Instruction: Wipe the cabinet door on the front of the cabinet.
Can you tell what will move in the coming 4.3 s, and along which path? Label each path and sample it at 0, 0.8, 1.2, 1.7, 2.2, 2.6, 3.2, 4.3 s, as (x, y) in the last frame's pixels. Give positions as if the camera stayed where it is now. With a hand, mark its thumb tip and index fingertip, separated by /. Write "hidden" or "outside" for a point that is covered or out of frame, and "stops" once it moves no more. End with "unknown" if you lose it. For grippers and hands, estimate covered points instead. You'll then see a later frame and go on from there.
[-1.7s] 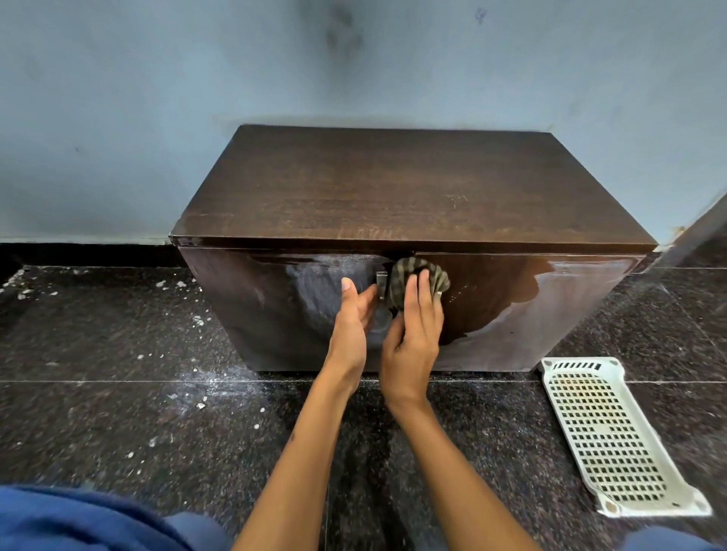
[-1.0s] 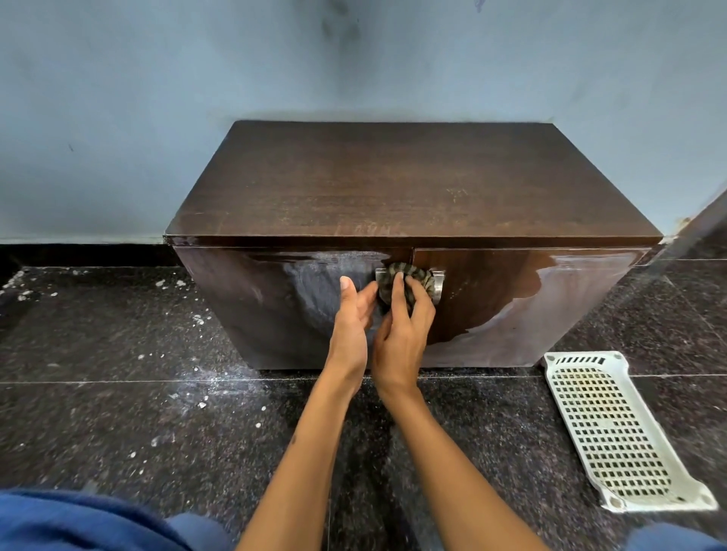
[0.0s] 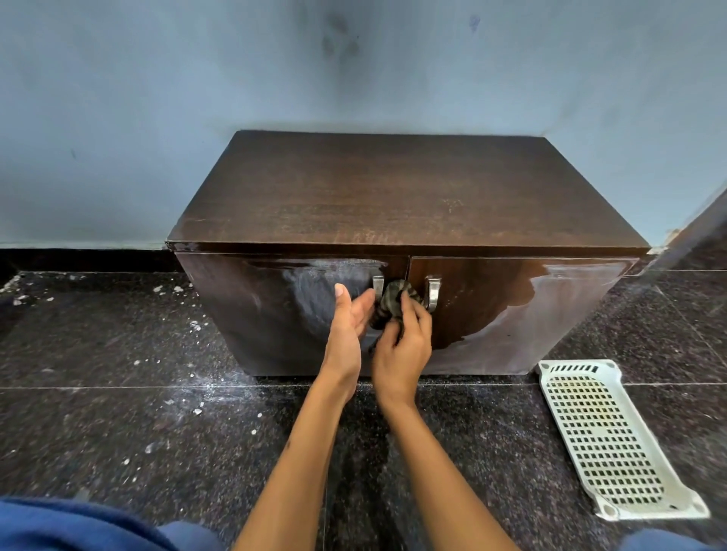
striped olive cleaning cloth: (396, 298) (398, 293) (390, 272) (383, 274) (371, 271) (365, 270) (351, 266) (343, 271)
left hand: (340, 288)/(373, 290) (334, 288)/(371, 290) (313, 306)/(373, 304) (312, 311)/(371, 307) (313, 312)/(370, 306) (313, 312)/(371, 309) (309, 325)/(361, 312) (230, 264)/(223, 251)
right hand: (398, 319)/(408, 292) (393, 316)/(397, 284) (379, 293)/(384, 266) (370, 296)/(376, 271) (356, 298)/(359, 275) (352, 298)/(356, 276) (343, 296)/(343, 274) (340, 315)/(333, 277)

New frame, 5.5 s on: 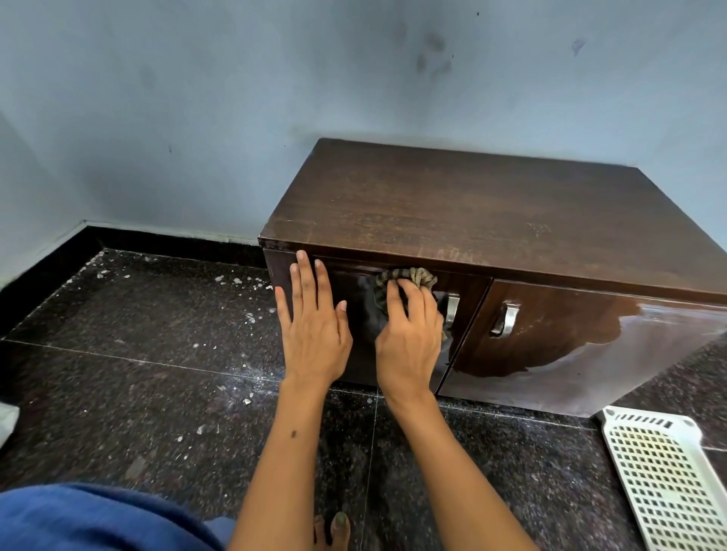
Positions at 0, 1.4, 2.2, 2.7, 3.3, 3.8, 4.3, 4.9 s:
striped olive cleaning cloth: (404, 285) (363, 277) (376, 291) (416, 301) (422, 298) (419, 310) (422, 301) (419, 309)
left hand: (340, 299)/(313, 261) (340, 322)/(313, 281) (346, 322)/(319, 285) (370, 303)/(339, 271) (374, 305)/(345, 273) (389, 312)/(361, 275) (387, 312)/(361, 275) (378, 316)/(360, 278)
right hand: (398, 313)/(395, 285) (359, 305)/(358, 278) (370, 324)/(368, 297) (409, 339)/(413, 300) (405, 331)/(418, 296) (410, 340)/(419, 306) (413, 329)/(422, 297) (413, 336)/(418, 304)

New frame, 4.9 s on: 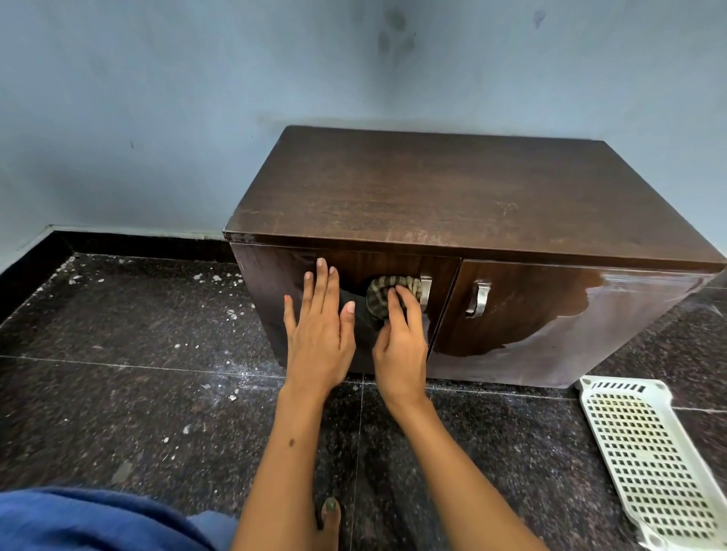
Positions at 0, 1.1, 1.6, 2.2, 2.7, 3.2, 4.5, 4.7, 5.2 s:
striped olive cleaning cloth: (393, 293) (436, 327) (433, 323) (437, 323) (429, 328) (428, 333) (414, 336) (417, 334) (425, 339)
left hand: (350, 302)/(332, 266) (366, 296)/(340, 264) (405, 290)/(419, 292) (405, 286)/(428, 293) (413, 288)/(426, 293) (392, 289)/(418, 293) (414, 238)/(419, 288) (411, 244)/(420, 289) (380, 290)/(374, 253)
right hand: (388, 321)/(392, 289) (431, 352)/(440, 314) (432, 348)/(432, 311) (433, 346)/(441, 315) (427, 348)/(431, 317) (429, 352)/(432, 322) (417, 349)/(418, 320) (420, 348)/(425, 319) (427, 354)/(433, 326)

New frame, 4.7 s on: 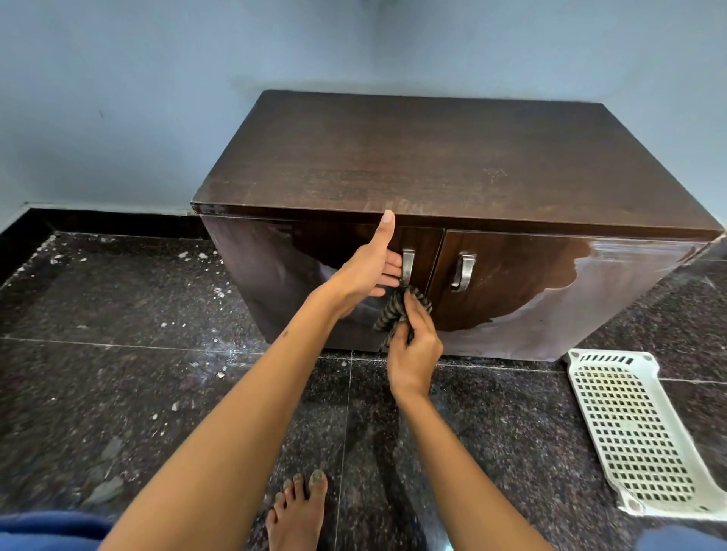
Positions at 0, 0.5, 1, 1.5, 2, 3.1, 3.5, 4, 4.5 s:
striped olive cleaning cloth: (401, 309) (408, 314) (385, 277) (377, 283) (373, 286) (353, 255) (340, 253) (338, 271) (348, 294)
left hand: (390, 214)/(403, 263) (357, 264)/(351, 224) (304, 249)/(293, 198) (298, 268)/(286, 220) (311, 276)/(295, 230) (304, 279)/(295, 230) (302, 279)/(295, 230) (298, 282)/(295, 231) (321, 283)/(303, 237)
right hand: (404, 323)/(409, 294) (410, 329)/(417, 301) (379, 300)/(375, 275) (371, 313)/(369, 282) (369, 314)/(365, 284) (354, 296)/(342, 258) (345, 292)/(332, 259) (336, 308)/(320, 278) (350, 326)/(330, 296)

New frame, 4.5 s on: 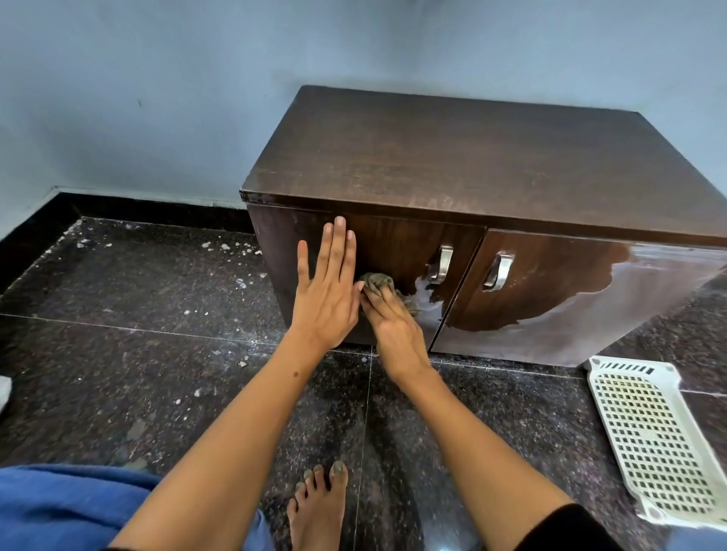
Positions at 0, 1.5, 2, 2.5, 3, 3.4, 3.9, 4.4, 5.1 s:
striped olive cleaning cloth: (381, 289) (379, 285) (370, 296) (373, 299) (374, 303) (373, 302) (391, 320) (404, 318) (404, 294)
left hand: (359, 276)/(345, 230) (350, 289)/(353, 243) (336, 293)/(339, 247) (344, 292)/(338, 247) (343, 293)/(340, 248) (346, 295)/(339, 249) (358, 302)/(356, 256) (364, 305)/(368, 260) (379, 305)/(381, 262)
right hand: (382, 321)/(363, 290) (382, 333)/(368, 289) (368, 324)/(354, 288) (373, 335)/(358, 298) (374, 326)/(357, 291) (371, 330)/(355, 296) (393, 344)/(377, 304) (407, 353)/(393, 306) (399, 339)/(392, 292)

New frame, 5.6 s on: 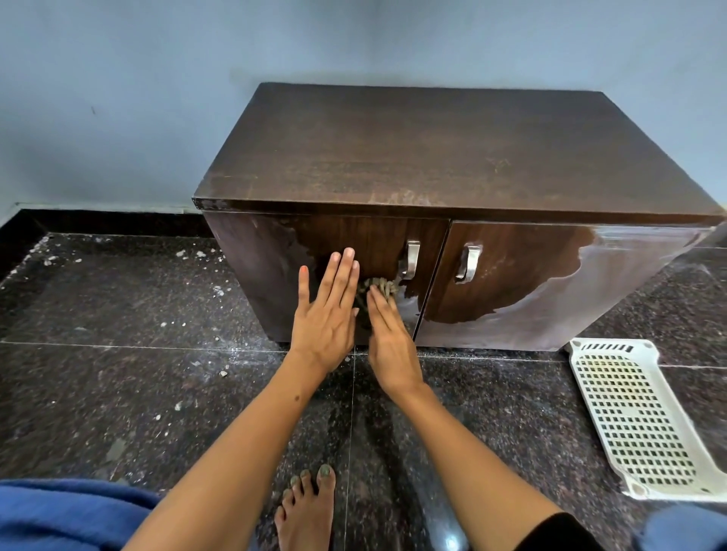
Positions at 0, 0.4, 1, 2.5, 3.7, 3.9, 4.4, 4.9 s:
striped olive cleaning cloth: (377, 292) (377, 291) (380, 273) (385, 303) (404, 313) (405, 320) (411, 321) (402, 336)
right hand: (379, 335)/(373, 290) (377, 333)/(370, 288) (372, 306)/(380, 264) (387, 340)/(383, 294) (396, 341)/(407, 301) (399, 354)/(404, 309) (404, 343)/(421, 310) (409, 347)/(408, 337)

